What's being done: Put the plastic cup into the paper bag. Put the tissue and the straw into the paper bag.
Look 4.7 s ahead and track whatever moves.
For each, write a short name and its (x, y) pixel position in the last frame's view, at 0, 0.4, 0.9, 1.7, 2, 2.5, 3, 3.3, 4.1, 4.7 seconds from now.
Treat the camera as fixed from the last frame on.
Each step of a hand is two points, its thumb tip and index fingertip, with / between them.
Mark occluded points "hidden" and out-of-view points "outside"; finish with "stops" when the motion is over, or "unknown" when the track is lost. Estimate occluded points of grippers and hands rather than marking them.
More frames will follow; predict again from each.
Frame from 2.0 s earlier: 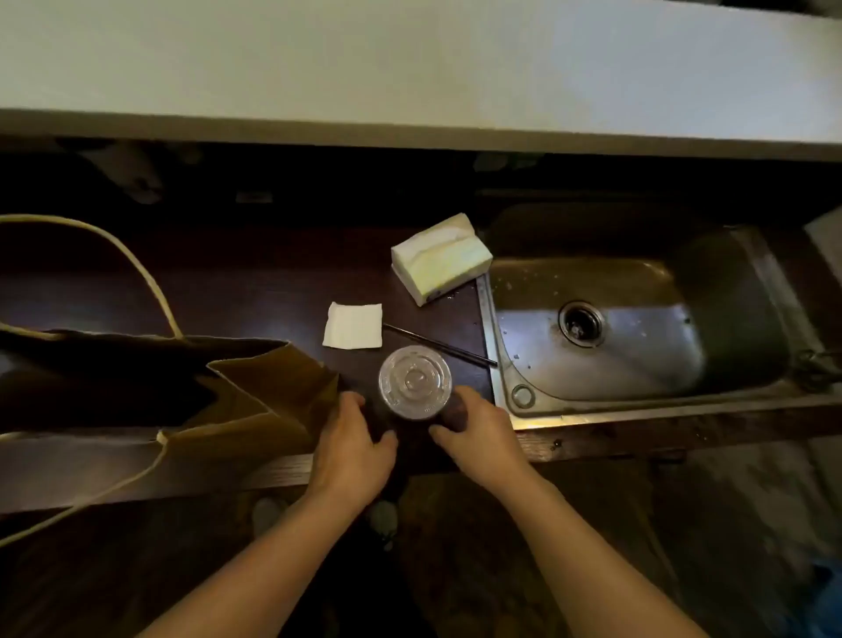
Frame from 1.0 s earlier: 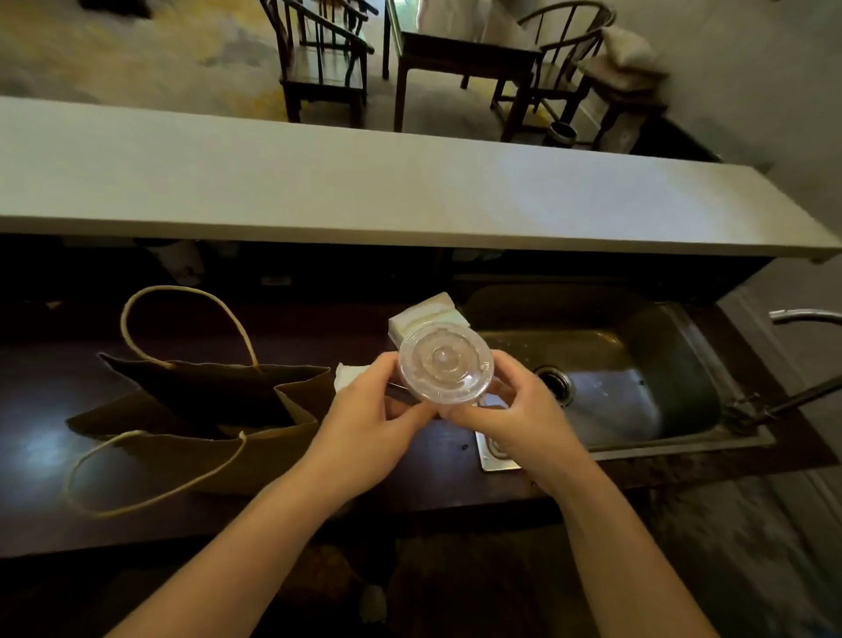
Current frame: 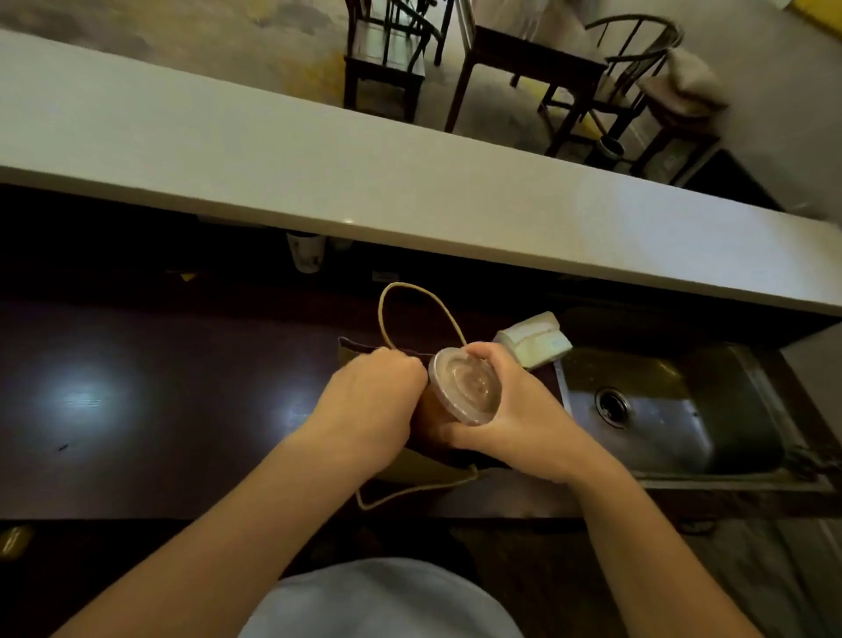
clear lidded plastic cup: (458, 392) (453, 377) (418, 403) (393, 422) (409, 415) stops
brown paper bag: (414, 428) (401, 390) (421, 385) (418, 403) (415, 404) (422, 395) (407, 394) stops
white folded tissue: (485, 385) (485, 385) (485, 385) (485, 385) (485, 385) (485, 385) (485, 385) (485, 385) (464, 388) (480, 292)
black wrapped straw: (534, 395) (534, 395) (534, 395) (534, 395) (534, 395) (534, 395) (534, 395) (534, 395) (527, 404) (543, 321)
left hand: (395, 401)/(416, 394) (382, 424)/(391, 367) (396, 423)/(398, 341) (398, 432)/(399, 350) (400, 430)/(411, 335) (445, 367)/(456, 345) (578, 308)/(573, 318) (516, 337)/(524, 337) (468, 373)/(467, 368) (487, 281)/(487, 286)
right hand: (438, 433)/(453, 348) (442, 418)/(446, 329) (435, 435)/(418, 363) (419, 433)/(398, 385) (413, 414)/(412, 383) (564, 370)/(554, 366) (551, 387)/(547, 382) (538, 388)/(537, 382) (501, 392)/(499, 383) (552, 294)/(539, 296)

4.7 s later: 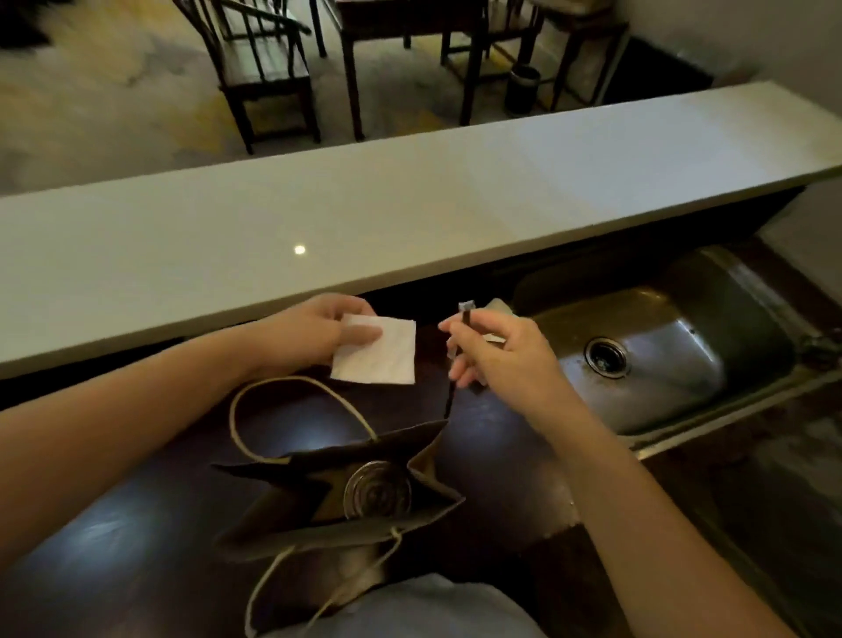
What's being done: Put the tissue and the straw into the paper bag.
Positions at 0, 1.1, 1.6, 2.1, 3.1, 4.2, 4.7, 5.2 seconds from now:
brown paper bag: (342, 497) (342, 497) (341, 483) (341, 485) (348, 470) (351, 471) stops
white folded tissue: (376, 350) (312, 508) hidden hidden (322, 486) (310, 505) (305, 511) (300, 519)
black wrapped straw: (457, 360) (342, 464) hidden hidden hidden hidden hidden hidden
left hand: (379, 333)/(381, 341) (288, 514)/(275, 530) (259, 481)/(251, 485) (247, 468)/(245, 475) (215, 515)/(217, 479) (190, 515)/(182, 476) (198, 514)/(185, 471) (204, 505)/(188, 469)
right hand: (454, 326)/(443, 331) (371, 463)/(363, 459) unknown

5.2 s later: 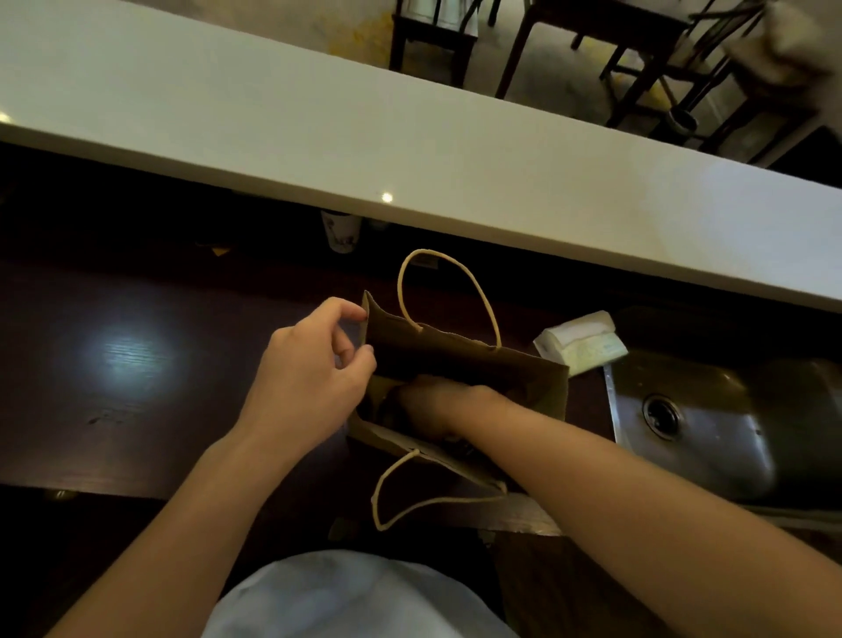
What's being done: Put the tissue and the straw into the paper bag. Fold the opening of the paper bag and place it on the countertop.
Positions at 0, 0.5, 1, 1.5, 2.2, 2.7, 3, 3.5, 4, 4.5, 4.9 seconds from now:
brown paper bag: (454, 392) (452, 391) (448, 394) (435, 400) (420, 428) (423, 420) (412, 418) (415, 413) (419, 413) (428, 369) (495, 161)
left hand: (373, 347)/(374, 313) (373, 353)/(373, 324) (378, 451)/(383, 379) (385, 414)/(391, 369) (331, 402)/(384, 396) (394, 397)/(405, 388) (424, 395)/(429, 390) (365, 391)/(368, 381) (382, 414)/(392, 371) (391, 368)/(399, 336) (455, 119)/(465, 57)
right hand: (397, 415)/(392, 407) (587, 389)/(573, 365) (532, 452)/(523, 414) (507, 447)/(520, 402) (534, 439)/(511, 420) (474, 411)/(465, 401) (440, 396)/(432, 395) (492, 422)/(503, 416) (473, 436)/(485, 402) (505, 364)/(502, 349) (646, 92)/(652, 72)

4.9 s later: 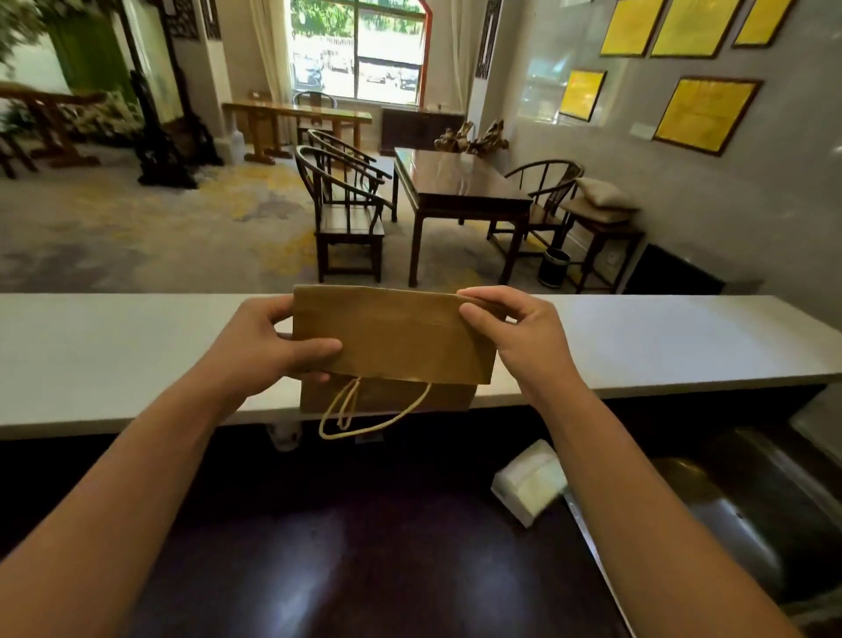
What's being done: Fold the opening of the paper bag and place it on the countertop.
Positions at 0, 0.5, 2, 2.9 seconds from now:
brown paper bag: (392, 347) (395, 330) stops
left hand: (341, 343)/(340, 304) (356, 322)/(346, 299) (354, 310)/(360, 263) (322, 286)/(331, 281)
right hand: (464, 300)/(461, 290) (441, 284)/(442, 278) (446, 320)/(443, 271) (460, 291)/(455, 286)

